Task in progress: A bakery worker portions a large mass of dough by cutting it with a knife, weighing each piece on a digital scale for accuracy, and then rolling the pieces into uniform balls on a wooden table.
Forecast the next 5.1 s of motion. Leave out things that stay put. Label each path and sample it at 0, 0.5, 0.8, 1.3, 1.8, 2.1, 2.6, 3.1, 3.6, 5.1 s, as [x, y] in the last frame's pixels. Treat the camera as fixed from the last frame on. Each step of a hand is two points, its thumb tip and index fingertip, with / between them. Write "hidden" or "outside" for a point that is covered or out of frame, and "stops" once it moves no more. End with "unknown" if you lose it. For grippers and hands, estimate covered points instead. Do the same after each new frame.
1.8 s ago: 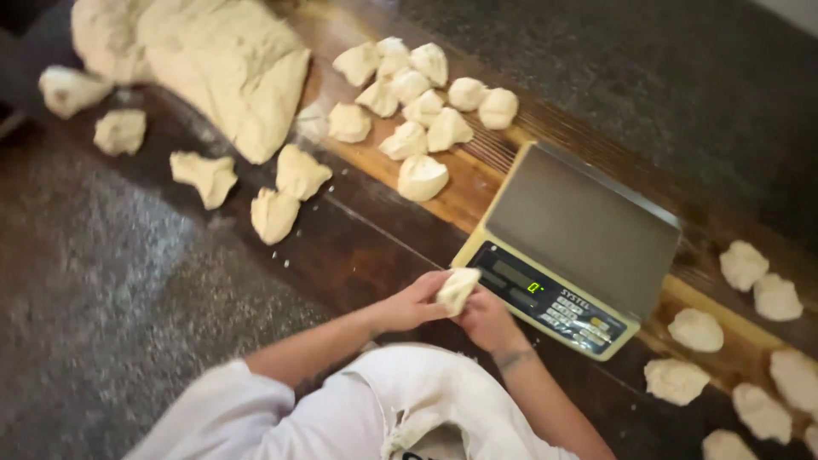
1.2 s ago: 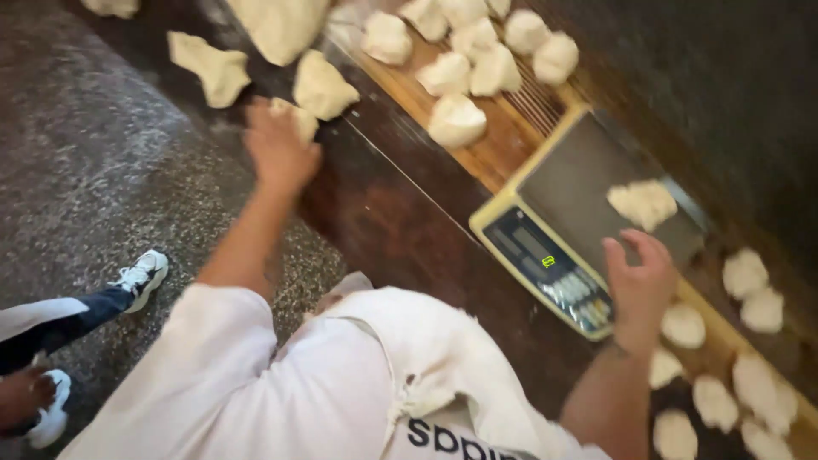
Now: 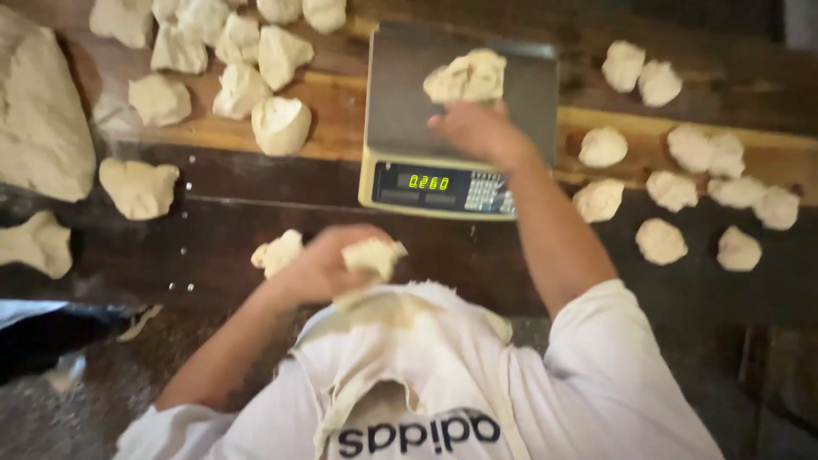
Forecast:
dough piece: [473, 77] [473, 77] [473, 77] [382, 161] [605, 76] [569, 85] stops
dough piece: [277, 253] [277, 253] [277, 253] [277, 253] [280, 254] [281, 255] [431, 116] [470, 113] stops
small dough piece: [371, 258] [377, 248] [369, 264] [369, 264] [369, 264] [369, 264] [366, 273] [370, 250] [333, 239] [243, 202]
left hand: [381, 274]/[393, 249] [344, 250]/[343, 229] [344, 246]/[344, 237] [392, 193]/[367, 117] [358, 153]/[345, 112] [280, 268]/[254, 238] [419, 158]/[426, 108] [372, 259]/[380, 238] [350, 250]/[337, 214] [241, 204]/[233, 178]
right hand: [433, 118]/[444, 127] [380, 268]/[373, 241] [432, 120]/[464, 94] [381, 170]/[401, 81] [587, 79]/[631, 59] [479, 204]/[475, 181] [380, 279]/[367, 271] [397, 262]/[390, 234] [471, 152]/[497, 132] [525, 200]/[526, 191]

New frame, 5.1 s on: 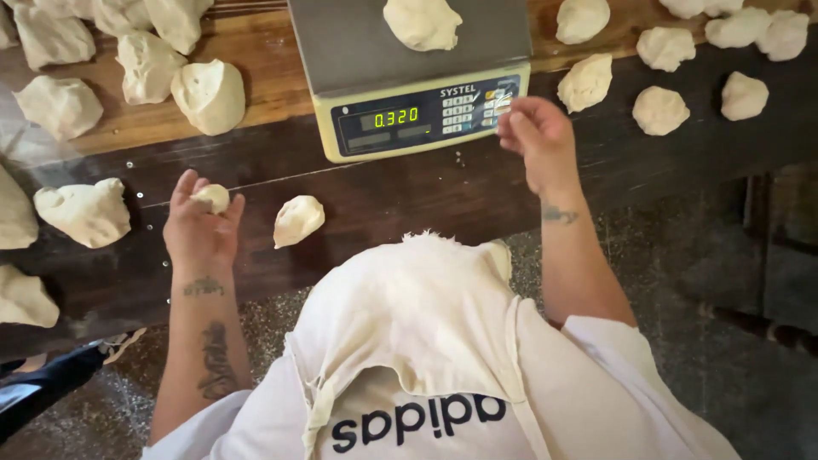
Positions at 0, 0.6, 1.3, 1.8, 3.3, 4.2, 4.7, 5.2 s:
dough piece: [422, 19] [422, 19] [414, 17] [547, 12] outside stops
small dough piece: [211, 198] [260, 193] [316, 221] [312, 220] [381, 211] hidden hidden hidden
dough piece: [208, 96] [208, 96] [208, 96] [208, 96] [352, 37] [398, 34] [399, 26] [396, 32]
left hand: [209, 201]/[190, 174] [254, 195]/[252, 191] [331, 210]/[330, 216] [314, 218]/[321, 219] [327, 57]/[317, 29] [286, 224]/[281, 209] [396, 126]/[402, 56] [430, 122]/[434, 69]
right hand: [514, 115]/[512, 104] [369, 116]/[375, 70] [407, 39]/[418, 10] [578, 8]/outside [390, 220]/[378, 206] [474, 69]/[479, 49] [423, 45]/[431, 24] [443, 172]/[425, 152]

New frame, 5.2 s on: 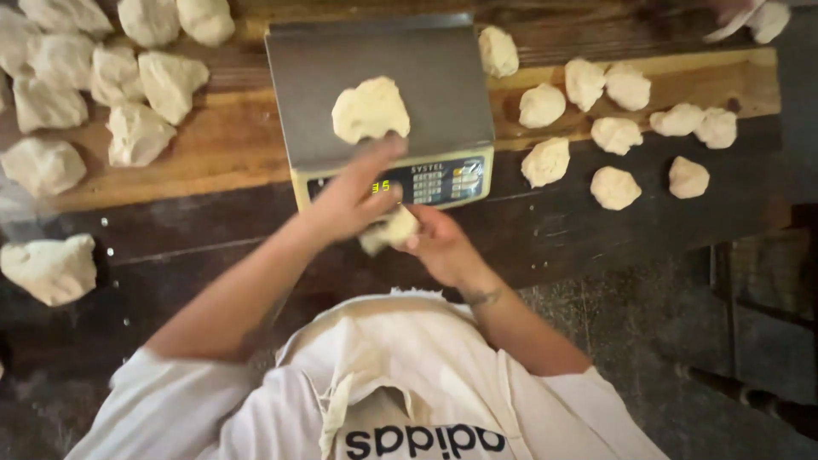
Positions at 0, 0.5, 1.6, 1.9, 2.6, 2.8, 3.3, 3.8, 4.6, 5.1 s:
dough piece: [259, 280] [259, 280] [259, 280] [259, 280] [273, 270] [276, 271] [267, 279] stops
dough piece: [371, 111] [371, 111] [371, 111] [371, 111] [480, 196] [419, 107] [386, 106] [386, 106] [564, 25] [545, 37]
small dough scrap: [390, 230] [222, 255] [202, 262] [202, 262] [202, 262] [202, 262] [202, 262] [214, 267] hidden hidden
left hand: [396, 194]/[401, 148] [216, 251]/[227, 250] [220, 230]/[205, 213] [242, 254]/[243, 245] [277, 283]/[269, 258] [276, 285]/[271, 260] [278, 282]/[247, 252] [235, 261]/[216, 246] [230, 227]/[232, 219] [240, 251]/[240, 246]
right hand: [406, 240]/[392, 219] [456, 144]/[461, 124] [525, 223]/[533, 218] [461, 222]/[463, 213] [513, 180]/[513, 166] [450, 138]/[476, 107] [444, 236]/[449, 218] [433, 149]/[443, 133] [537, 57]/[565, 24] [403, 228]/[390, 209]

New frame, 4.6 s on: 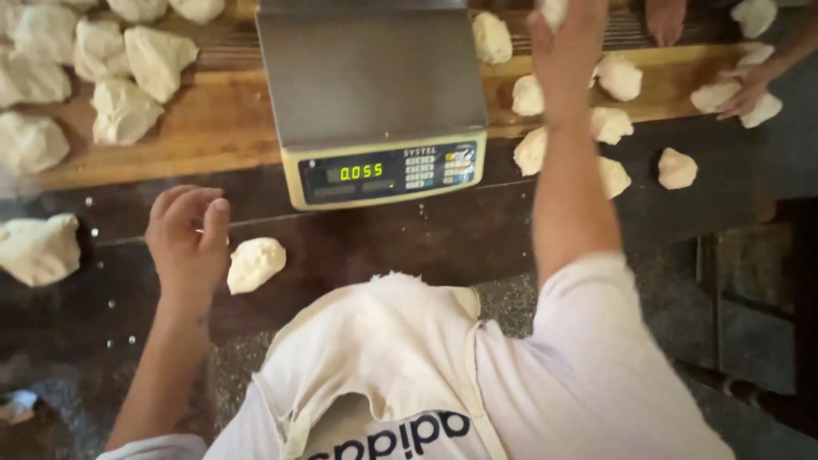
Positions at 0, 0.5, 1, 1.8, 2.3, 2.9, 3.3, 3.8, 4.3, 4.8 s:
dough piece: [256, 264] [256, 264] [338, 193] [363, 87] [363, 87] [363, 87] [363, 87] [363, 87] [583, 120] [612, 148]
dough piece: [38, 249] [38, 249] [38, 249] [280, 246] [286, 286] [268, 270] [264, 260] [259, 249] [269, 238] [307, 230]
left hand: [219, 205]/[221, 199] [230, 236]/[230, 231] [360, 245]/[315, 173] [246, 263]/[233, 252] [309, 286]/[317, 262] [230, 292]/[257, 253] [301, 304]/[306, 239] [271, 274]/[259, 241] [291, 227]/[291, 221] [309, 255]/[290, 214]
right hand: [527, 41]/[555, 8] [394, 210]/[381, 192] [344, 192]/[347, 152] [292, 215]/[274, 232] [280, 208]/[287, 222] [281, 244]/[270, 239] [251, 278]/[257, 266] [368, 37]/[345, 33] [590, 97]/[620, 78] [442, 189]/[439, 166]

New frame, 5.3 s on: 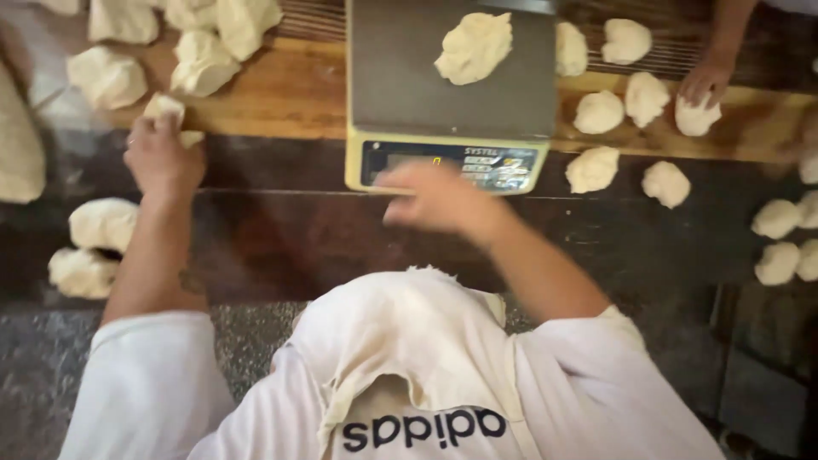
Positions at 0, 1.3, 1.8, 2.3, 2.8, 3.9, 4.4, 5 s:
dough piece: [474, 47] [460, 36] [474, 68] [474, 68] [395, 73] [636, 197] stops
dough piece: [166, 118] hidden [285, 204] [285, 204] [285, 204] hidden [492, 80] [492, 80]
small dough scrap: hidden [501, 97] [425, 224] [306, 246] [343, 243] [512, 267] [504, 251] [394, 238]
left hand: [203, 141]/[177, 116] [494, 71]/[499, 66] [421, 226]/[434, 208] [309, 223]/[316, 233] [347, 228]/[351, 231] unknown
right hand: [393, 207]/[377, 183] [498, 114]/[508, 117] [462, 247]/[443, 219] [514, 166]/[527, 134] [406, 92]/[418, 78] [520, 246]/[514, 246] [528, 233]/[510, 226] [447, 248]/[440, 238]

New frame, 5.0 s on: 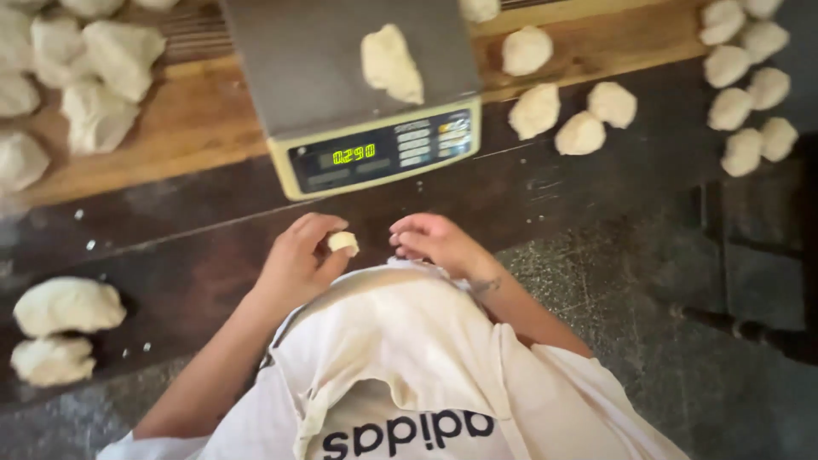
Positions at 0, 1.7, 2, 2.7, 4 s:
oblong dough piece: [69, 307] [76, 296] [257, 238] hidden [240, 251]
small dough scrap: [343, 243] [346, 87] stops
left hand: [351, 253]/[346, 226] [110, 297]/[94, 286] [243, 246]/[226, 229] [304, 266]/[284, 203] [199, 254]/[198, 247]
right hand: [401, 237]/[394, 228] [307, 244]/[298, 225] [288, 283]/[265, 205] [285, 261]/[284, 254] [374, 75]/[390, 89]

